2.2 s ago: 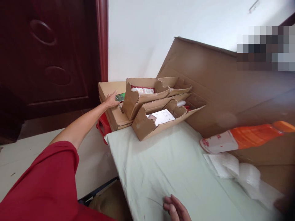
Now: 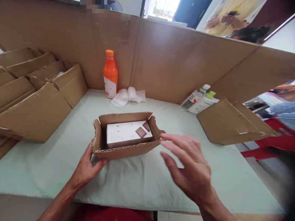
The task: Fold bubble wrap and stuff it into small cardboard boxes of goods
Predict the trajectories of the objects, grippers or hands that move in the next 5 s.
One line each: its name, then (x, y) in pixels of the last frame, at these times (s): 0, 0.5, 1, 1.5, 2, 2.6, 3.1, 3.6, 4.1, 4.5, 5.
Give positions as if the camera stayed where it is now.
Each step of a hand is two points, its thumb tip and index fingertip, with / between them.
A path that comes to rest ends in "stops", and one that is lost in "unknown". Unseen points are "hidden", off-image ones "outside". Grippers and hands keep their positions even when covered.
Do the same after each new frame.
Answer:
small cardboard box holding a white carton: (127, 138) (126, 138) (116, 135) (120, 138) (123, 115) (124, 118) (117, 115) (120, 108) (123, 108) stops
white product carton: (129, 133) (127, 133) (110, 129) (117, 134) (120, 110) (121, 115) (117, 111) (120, 104) (123, 100) stops
bubble wrap sheet: (133, 94) (133, 94) (133, 94) (133, 94) (133, 94) (145, 89) (160, 121) (160, 121) (160, 121) (158, 119) (138, 174)
bubble wrap sheet: (135, 95) (135, 95) (135, 95) (135, 95) (135, 95) (145, 91) (158, 122) stops
left hand: (105, 156)/(99, 139) (108, 156)/(102, 143) (105, 155)/(103, 147) (102, 158)/(100, 150) (106, 127)/(104, 124) (107, 129)/(105, 130) (107, 129)/(103, 128) (106, 128)/(100, 116) (101, 124)/(91, 115) (105, 146)/(101, 135) (130, 168)/(136, 162)
right hand: (162, 152)/(158, 145) (161, 136)/(154, 128) (124, 141)/(135, 134) (152, 135)/(148, 135) (145, 119)/(141, 125) (151, 88)/(147, 87) (181, 150)/(180, 147) (142, 132)/(142, 120) (177, 120)/(173, 117) (160, 122)/(155, 121) (148, 191)/(139, 183)

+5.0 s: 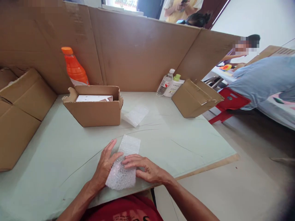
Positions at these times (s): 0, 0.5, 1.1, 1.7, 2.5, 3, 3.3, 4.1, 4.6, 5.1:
bubble wrap sheet: (124, 163) (118, 170) (121, 169) (96, 179) (133, 151) (136, 148) (137, 137) (137, 138) (136, 137) (136, 145)
bubble wrap sheet: (136, 115) (132, 116) (137, 134) (134, 133) (137, 132) (137, 132) (138, 130) (137, 134) (137, 132) (136, 142)
left hand: (118, 161)/(122, 153) (114, 166)/(116, 164) (118, 174)/(120, 167) (92, 177)/(97, 172) (126, 156)/(129, 153) (127, 154)/(132, 150) (129, 142)/(131, 135) (128, 148)/(131, 137) (130, 151)/(135, 139) (128, 147)/(130, 137)
right hand: (134, 174)/(125, 170) (139, 118)/(135, 118) (139, 131)/(139, 125) (136, 151)/(132, 146) (145, 136)/(146, 126) (143, 144)/(137, 141) (154, 146)/(149, 142) (146, 147)/(142, 144) (141, 149)/(135, 146) (140, 155)/(138, 148)

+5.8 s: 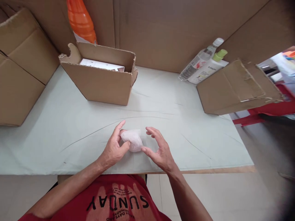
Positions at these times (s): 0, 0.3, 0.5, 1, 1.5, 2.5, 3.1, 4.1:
small cardboard box holding a white carton: (102, 76) (102, 76) (102, 76) (106, 75) (91, 91) (81, 93) (121, 102) (63, 73)
white product carton: (102, 66) (102, 66) (102, 66) (104, 67) (86, 88) (74, 87) (114, 97) (60, 64)
bubble wrap sheet: (132, 141) (135, 139) (132, 141) (149, 86) (129, 76) (117, 84) (145, 95) hidden
bubble wrap sheet: (132, 141) (135, 139) (132, 141) (150, 87) (130, 76) (117, 84) (145, 95) hidden
left hand: (130, 141)/(125, 122) (131, 146)/(126, 122) (126, 147)/(127, 124) (82, 72)/(82, 45) (72, 108)/(84, 94) (62, 120)/(32, 98) (95, 129)/(89, 112) unknown
right hand: (140, 146)/(144, 130) (141, 138)/(140, 136) (138, 143)/(140, 123) (163, 78)/(161, 74) (134, 70)/(137, 69) (146, 79)/(145, 84) (138, 114)/(142, 112) (75, 101)/(79, 88)

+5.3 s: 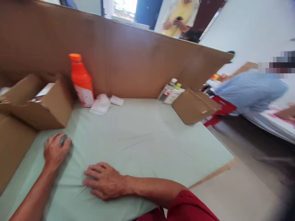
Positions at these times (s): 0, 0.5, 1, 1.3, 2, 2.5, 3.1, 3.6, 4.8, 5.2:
small cardboard box of purple-edged tissue packs: (194, 107) (194, 107) (195, 108) (166, 119) (126, 137) (126, 128) (128, 129) (118, 128) (122, 114) (122, 114)
bubble wrap sheet: (101, 103) (101, 103) (101, 103) (101, 103) (101, 103) (101, 103) (115, 96) (151, 120) (151, 139) (132, 165)
left hand: (69, 138)/(69, 135) (131, 162)/(128, 149) (164, 191)/(165, 176) (132, 165)/(129, 152) (108, 161)/(102, 156) (106, 147)/(103, 143) (107, 146)/(106, 143) (107, 147)/(100, 142) (108, 134)/(96, 125) (118, 164)/(115, 151)
right hand: (92, 192)/(87, 183) (182, 112)/(184, 105) (193, 105)/(194, 107) (175, 123)/(173, 123) (148, 133)/(142, 128) (144, 119)/(141, 123) (120, 97)/(118, 94) (161, 138)/(159, 133) (155, 147)/(153, 142) (145, 160)/(140, 155)

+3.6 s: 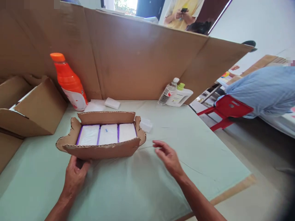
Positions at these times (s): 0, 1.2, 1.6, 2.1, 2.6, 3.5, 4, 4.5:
small cardboard box of purple-edged tissue packs: (104, 136) (108, 120) (108, 120) (108, 120) (111, 123) (111, 132) stops
bubble wrap sheet: (145, 125) (143, 148) (115, 184) (117, 179) (117, 179) (118, 186) (118, 192) (110, 117)
left hand: (91, 158)/(85, 151) (94, 143)/(82, 131) (97, 184)/(96, 167) (78, 200)/(85, 184) (90, 140)/(79, 125) (95, 190)/(96, 190) (94, 192)/(100, 178) (80, 124)/(91, 120)
right hand: (156, 148)/(154, 141) (147, 159)/(146, 153) (133, 176)/(128, 169) (148, 172)/(145, 164) (128, 139)/(129, 130) (139, 175)/(138, 173) (142, 178)/(135, 174) (135, 112)/(132, 115)

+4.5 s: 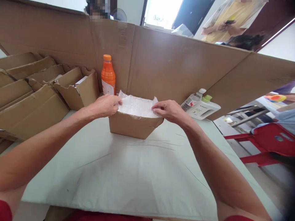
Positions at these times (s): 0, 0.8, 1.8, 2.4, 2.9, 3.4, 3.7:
small cardboard box of purple-edged tissue packs: (135, 120) (135, 120) (113, 122) (53, 115) (50, 116) (56, 114) (56, 114)
bubble wrap sheet: (137, 106) (137, 110) (107, 119) (49, 112) (47, 111) (48, 108) (48, 108)
left hand: (115, 106)/(121, 106) (130, 107)/(124, 111) (99, 166)/(92, 146) (71, 150)/(54, 140) (66, 151)/(53, 141) (62, 155)/(55, 146) (64, 155)/(66, 147)
right hand: (157, 109)/(153, 111) (149, 110)/(149, 115) (129, 122)/(131, 114) (83, 133)/(81, 119) (79, 135)/(78, 125) (74, 167)/(72, 152) (68, 199)/(61, 184)

